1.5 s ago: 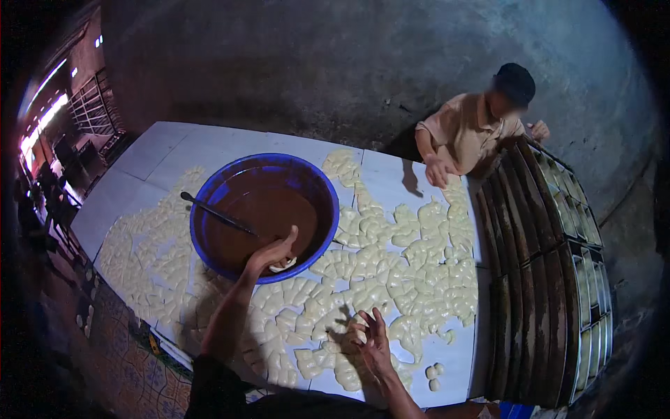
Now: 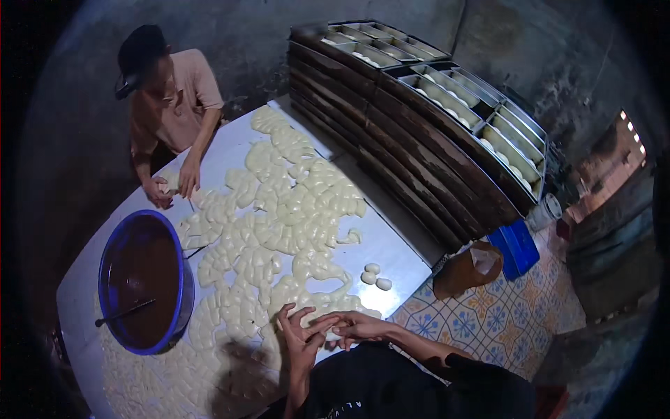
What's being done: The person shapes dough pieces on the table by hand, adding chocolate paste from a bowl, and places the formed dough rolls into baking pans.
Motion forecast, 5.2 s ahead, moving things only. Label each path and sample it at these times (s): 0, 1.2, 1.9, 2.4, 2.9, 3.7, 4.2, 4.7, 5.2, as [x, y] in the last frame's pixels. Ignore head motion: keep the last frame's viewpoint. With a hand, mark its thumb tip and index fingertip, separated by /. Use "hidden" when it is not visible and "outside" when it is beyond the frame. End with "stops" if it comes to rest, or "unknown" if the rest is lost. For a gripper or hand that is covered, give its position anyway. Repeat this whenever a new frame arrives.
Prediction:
bunch of dough rolls: [375, 278] [383, 281] [481, 82] [452, 94] [492, 97] hidden hidden hidden hidden
filled dough piece: [353, 237] [353, 237] [353, 237] [353, 237] [353, 237] [358, 235] [381, 265] [349, 296] [312, 299]
left hand: [325, 331]/[294, 301] [321, 323]/[320, 318] [364, 262]/[363, 256] [393, 257]/[391, 253] [341, 300]/[338, 299] [303, 320]/[303, 319] [296, 346]/[298, 343] [332, 281]/[341, 272] [312, 308]/[300, 297]
right hand: [333, 331]/[318, 321] [385, 260]/[368, 267] [480, 80]/[474, 77] [459, 94]/[450, 89] [511, 103]/[508, 95] [356, 235]/[360, 220] [381, 256]/[374, 258] [363, 297]/[352, 277] [309, 299]/[304, 282]

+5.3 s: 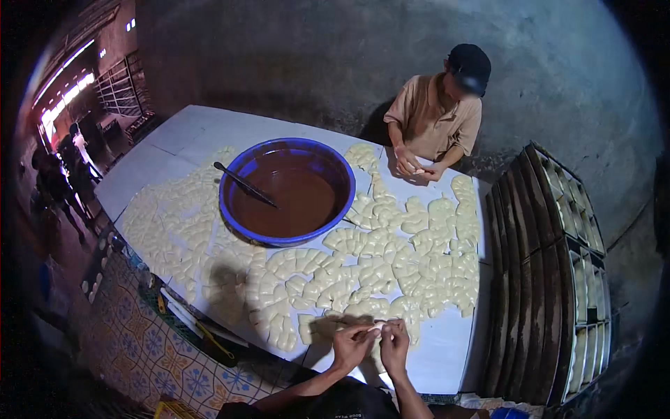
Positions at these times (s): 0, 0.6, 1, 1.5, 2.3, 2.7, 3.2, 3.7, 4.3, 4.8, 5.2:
filled dough piece: [379, 329] [335, 231] [320, 225] [370, 323] [387, 367] [438, 343] stops
filled dough piece: hidden hidden hidden hidden hidden [389, 376] [393, 382] [404, 385] [370, 333] [385, 317] [301, 234]
left hand: [377, 329]/[375, 323] [322, 208]/[330, 227] [321, 197]/[320, 221] [365, 326]/[366, 312] [374, 360]/[387, 346] [367, 324]/[369, 320] [385, 373]/[406, 367] [407, 347]/[421, 362] [368, 328]/[372, 322] [325, 290]/[375, 304] [313, 201]/[308, 226]
right hand: [388, 323]/[383, 319] [383, 308]/[384, 288] [376, 305]/[380, 290] [370, 336]/[372, 323] [382, 364]/[389, 348] [431, 357]/[443, 342] [397, 384]/[400, 383] [404, 379]/[416, 364] [372, 335]/[372, 320] [367, 325]/[385, 288] [372, 312]/[376, 291]

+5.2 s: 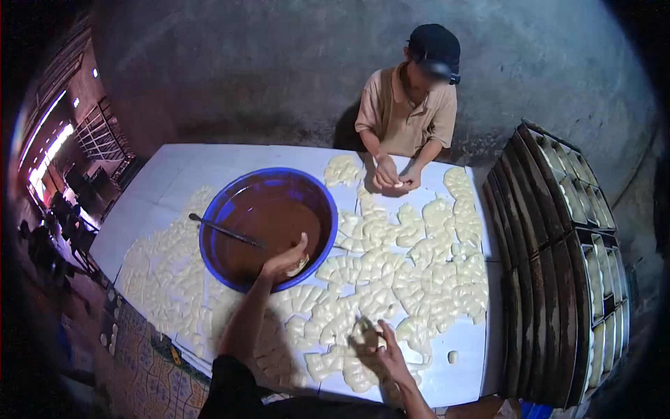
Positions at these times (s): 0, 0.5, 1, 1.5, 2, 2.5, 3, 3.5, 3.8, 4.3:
filled dough piece: [297, 266] [373, 333] [390, 371] [402, 406] [458, 352] [462, 355] stops
torn dough piece: hidden hidden hidden hidden hidden [409, 383] [510, 418] [476, 385] stops
torn dough piece: hidden hidden hidden hidden hidden hidden hidden [396, 387] outside [446, 382]
left hand: [303, 232]/[303, 255] [349, 310]/[367, 315] [390, 366]/[391, 363] [401, 394]/[402, 360] [349, 374]/[348, 362] [400, 390]/[413, 372] [405, 391]/[417, 372] [384, 388]/[400, 376] [385, 387]/[399, 379] [384, 390]/[393, 381]
right hand: [378, 344]/[382, 319] [388, 333]/[379, 332] [395, 369]/[398, 358] [401, 403]/[394, 388] [462, 358]/[465, 348] [409, 384]/[418, 380] [529, 418]/[531, 399] [400, 391]/[407, 386] outside [444, 391]/[452, 380]

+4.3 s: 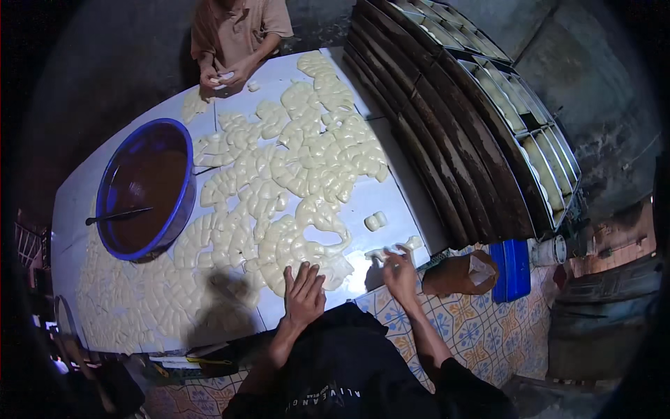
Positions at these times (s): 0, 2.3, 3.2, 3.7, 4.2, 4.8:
torn dough piece: [383, 255] [411, 244] stops
torn dough piece: hidden hidden [375, 349] [341, 281] [303, 296] hidden
left hand: [322, 290]/[324, 276] [309, 283]/[309, 264] [306, 278]/[306, 258] [302, 284]/[301, 269] [287, 273]/[296, 277] [345, 308]/[340, 304]
right hand: [385, 264]/[386, 249] [380, 278]/[380, 266] [392, 343]/[391, 336] [355, 270]/[347, 261] [318, 309]/[312, 294] [337, 265]/[341, 255]

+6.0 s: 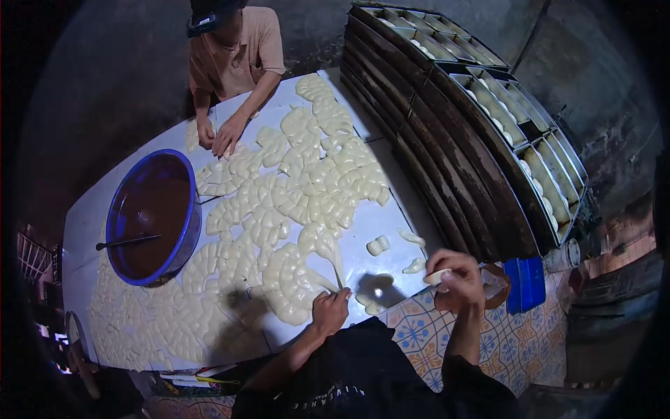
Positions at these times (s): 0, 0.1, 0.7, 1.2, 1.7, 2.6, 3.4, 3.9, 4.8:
torn dough piece: [438, 277] [453, 241] [394, 212] [394, 212] [394, 212] [394, 212] [389, 217] [351, 287] hidden
torn dough piece: hidden hidden hidden [325, 280] [405, 252] [324, 301] hidden hidden hidden
left hand: [349, 295]/[351, 286] [358, 300]/[359, 284] [345, 314]/[348, 296] [325, 316]/[314, 299] [331, 296]/[326, 282] [320, 283]/[327, 278] [365, 307]/[361, 280] [331, 277]/[348, 270] [260, 281]/[274, 291]
right hand: [445, 279]/[430, 270] [476, 251]/[444, 236] [341, 284]/[326, 269] [332, 277]/[339, 267] [418, 248]/[408, 230] [328, 305]/[327, 275] [397, 212]/[398, 207] [358, 266]/[348, 253] [395, 272]/[388, 274]

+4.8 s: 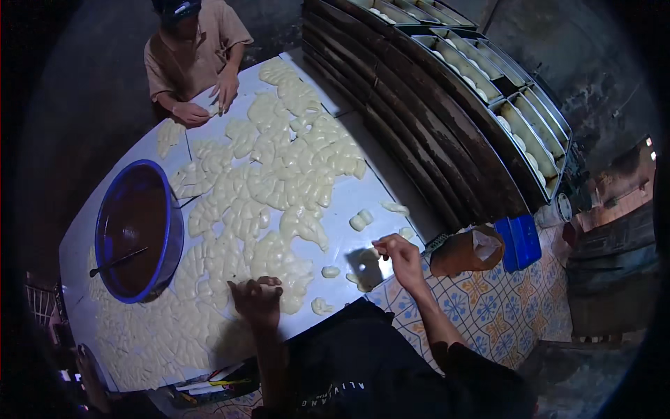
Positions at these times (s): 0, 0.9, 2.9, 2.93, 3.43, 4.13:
filled dough piece: [331, 272] [328, 271] [215, 263] [218, 260] [273, 287] [341, 209]
left hand: [244, 277]/[259, 285] [236, 304]/[257, 300] [203, 258]/[214, 249] [218, 260]/[219, 251] [274, 280]/[274, 279] [282, 274]/[279, 263]
right hand: [378, 244]/[371, 248] [341, 264]/[334, 248] [236, 262]/[231, 253] [237, 267]/[235, 253] [276, 291]/[269, 278] [347, 216]/[339, 204]

